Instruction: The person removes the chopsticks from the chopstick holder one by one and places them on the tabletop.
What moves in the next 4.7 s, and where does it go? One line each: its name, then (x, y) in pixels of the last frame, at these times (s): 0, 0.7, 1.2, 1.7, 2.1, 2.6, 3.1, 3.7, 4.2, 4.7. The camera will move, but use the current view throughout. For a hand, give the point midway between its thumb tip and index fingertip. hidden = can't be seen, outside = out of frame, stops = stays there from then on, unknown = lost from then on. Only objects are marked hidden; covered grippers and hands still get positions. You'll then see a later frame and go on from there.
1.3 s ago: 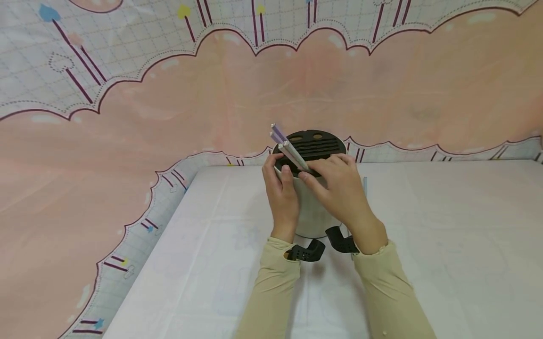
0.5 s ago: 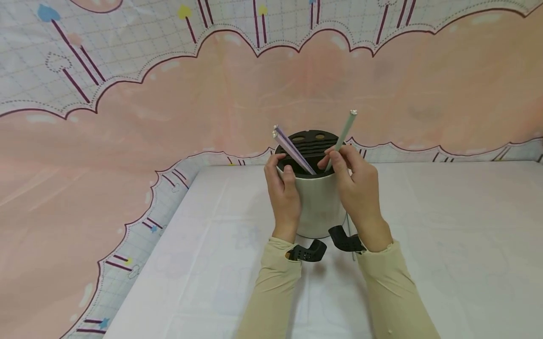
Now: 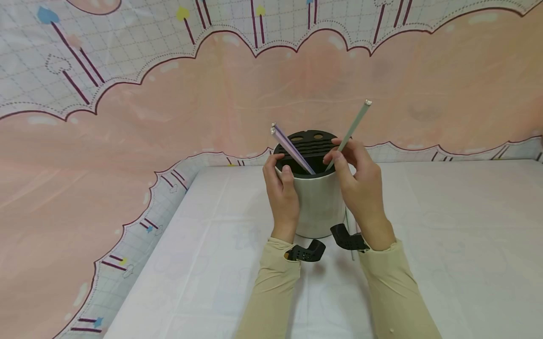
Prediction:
green chopstick: (349, 135) (364, 133) (417, 130) (385, 146) (361, 166) (360, 190) (369, 199) (369, 207) stops
right hand: (328, 148) (354, 137) (411, 127) (383, 134) (356, 154) (352, 173) (363, 183) (367, 193) (365, 182) (358, 149)

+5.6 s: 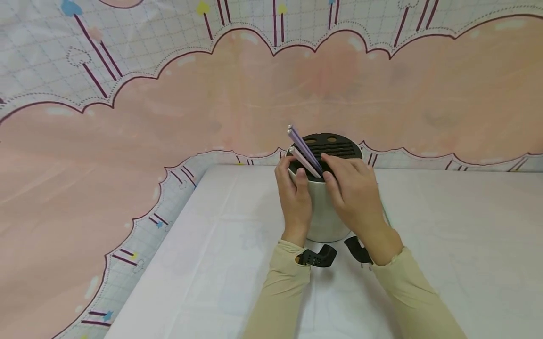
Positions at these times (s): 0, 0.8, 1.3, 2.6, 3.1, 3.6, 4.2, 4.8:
pink chopstick: (305, 163) (317, 154) (356, 148) (440, 142) (405, 164) (395, 217) (393, 223) (390, 213)
right hand: (319, 164) (318, 170) (335, 159) (436, 132) (398, 152) (380, 188) (379, 204) (369, 153)

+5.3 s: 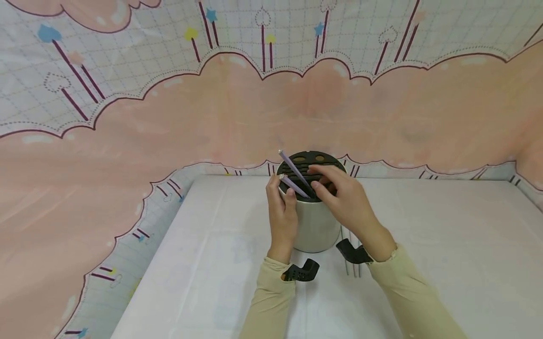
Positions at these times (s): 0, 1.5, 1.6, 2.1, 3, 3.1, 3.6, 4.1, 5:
purple chopstick: (298, 172) (353, 171) (362, 169) (428, 186) (377, 231) (377, 230) (380, 231) (382, 240) (382, 240)
right hand: (306, 176) (342, 171) (352, 167) (441, 173) (373, 210) (373, 212) (373, 219) (376, 218) (355, 186)

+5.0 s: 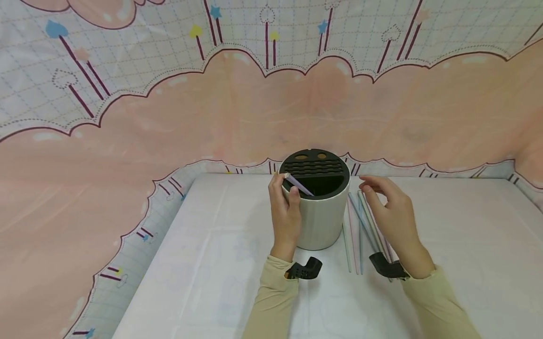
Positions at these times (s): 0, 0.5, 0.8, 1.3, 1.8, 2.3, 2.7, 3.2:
purple chopstick: (299, 185) (299, 185) (299, 185) (301, 187) (353, 175) (407, 170) (434, 180) (387, 227)
right hand: (357, 182) (321, 183) (309, 187) (305, 197) (330, 186) (388, 170) (418, 177) (377, 211)

